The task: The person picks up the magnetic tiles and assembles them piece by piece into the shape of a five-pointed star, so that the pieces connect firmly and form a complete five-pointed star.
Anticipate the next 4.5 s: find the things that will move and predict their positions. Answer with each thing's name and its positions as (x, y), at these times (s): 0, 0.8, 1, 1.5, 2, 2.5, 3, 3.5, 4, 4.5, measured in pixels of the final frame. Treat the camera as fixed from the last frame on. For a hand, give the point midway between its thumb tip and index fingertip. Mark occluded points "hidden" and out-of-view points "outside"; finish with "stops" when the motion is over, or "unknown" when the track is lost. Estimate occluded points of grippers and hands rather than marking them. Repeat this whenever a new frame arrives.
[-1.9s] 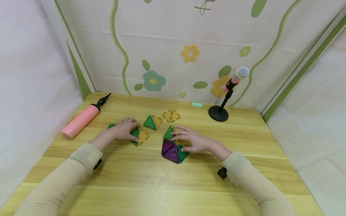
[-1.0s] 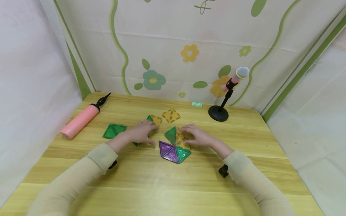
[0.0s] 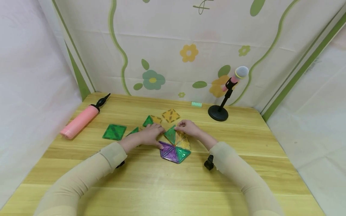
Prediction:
left hand: (164, 141) (161, 148) (161, 148) (161, 150) (161, 148) (162, 149) (161, 147) (142, 133) (138, 135) (138, 135)
right hand: (176, 128) (176, 130) (177, 131) (177, 131) (177, 131) (175, 133) (173, 131) (177, 131) (185, 132) (190, 134)

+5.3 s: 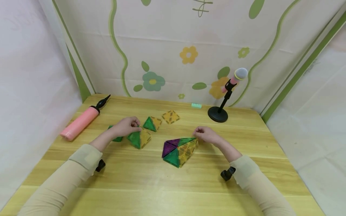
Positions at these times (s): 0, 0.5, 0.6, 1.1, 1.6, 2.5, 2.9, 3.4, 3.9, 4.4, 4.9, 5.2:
green and yellow magnetic tile pair: (139, 139) (156, 131) (160, 131) (171, 132) (173, 133) (175, 135) (179, 136) (180, 137) (182, 137) (187, 137) (189, 138) (190, 141)
left hand: (140, 128) (156, 121) (161, 121) (168, 123) (169, 127) (164, 123) (153, 118) (150, 121) (149, 123) (147, 127) (146, 125) (146, 122)
right hand: (194, 135) (181, 128) (177, 126) (175, 126) (177, 129) (179, 134) (184, 135) (181, 131) (181, 137) (186, 138) (190, 140) (190, 142)

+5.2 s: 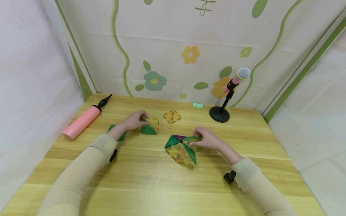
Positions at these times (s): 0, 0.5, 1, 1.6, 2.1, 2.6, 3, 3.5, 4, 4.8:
green and yellow magnetic tile pair: (191, 140) (192, 143) (192, 143) (192, 143) (192, 143) (192, 143) (192, 143) (192, 143) (191, 143) (195, 152)
green and yellow magnetic tile pair: (150, 126) (155, 125) (170, 128) (176, 128) (178, 130) (178, 132) (179, 132) (179, 132) (179, 131) (188, 137)
left hand: (147, 122) (153, 117) (171, 118) (174, 121) (176, 124) (177, 127) (170, 123) (149, 124) (123, 129) (120, 132)
right hand: (192, 142) (188, 133) (176, 122) (181, 122) (183, 126) (183, 129) (183, 125) (182, 138) (182, 143) (185, 145)

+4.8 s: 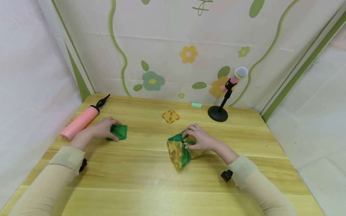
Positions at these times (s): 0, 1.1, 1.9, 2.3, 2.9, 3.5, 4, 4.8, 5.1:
green magnetic tile pair: (117, 133) (125, 126) (148, 121) (164, 124) (175, 121) (179, 125) (179, 127) stops
left hand: (119, 133) (125, 121) (149, 115) (166, 117) (170, 116) (174, 121) (175, 124) (169, 113) (169, 117)
right hand: (184, 144) (182, 141) (177, 125) (171, 120) (181, 117) (184, 122) (183, 127) (182, 130) (181, 136)

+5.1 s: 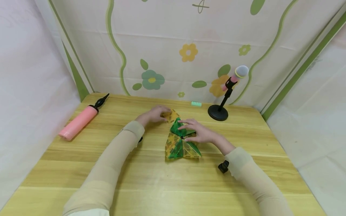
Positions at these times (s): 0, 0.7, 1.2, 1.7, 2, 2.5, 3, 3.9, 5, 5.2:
purple, green and yellow magnetic tile assembly: (175, 146) (174, 147) (174, 146) (175, 146) (173, 145) (170, 142) (169, 141) stops
green and yellow magnetic tile pair: (191, 150) (191, 151) (191, 152) (191, 152) (188, 154) (180, 153) (175, 153) stops
green and yellow magnetic tile pair: (190, 136) (189, 138) (190, 138) (193, 140) (192, 142) (192, 150) stops
green magnetic tile pair: (179, 127) (179, 127) (182, 127) (184, 128) (186, 130) (188, 135) (187, 138) (190, 137) stops
yellow magnetic tile pair: (171, 115) (163, 118) (154, 120) (153, 120) (153, 121) (153, 123) (152, 124) (148, 123) (174, 121) (176, 120)
left hand: (169, 116) (160, 120) (151, 123) (152, 120) (153, 121) (152, 123) (152, 124) (148, 114) (175, 112) (173, 114)
right hand: (181, 136) (180, 140) (183, 139) (186, 139) (185, 140) (183, 140) (181, 142) (180, 137) (179, 117) (182, 117)

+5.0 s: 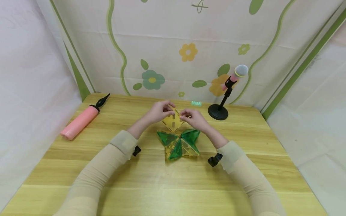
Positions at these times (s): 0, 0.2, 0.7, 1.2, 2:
yellow magnetic tile pair: (174, 121) (176, 120) (178, 123) (178, 125) (177, 127)
left hand: (174, 111) (173, 114) (175, 118) (175, 122) (160, 127)
right hand: (179, 116) (182, 116) (183, 119) (182, 123) (194, 127)

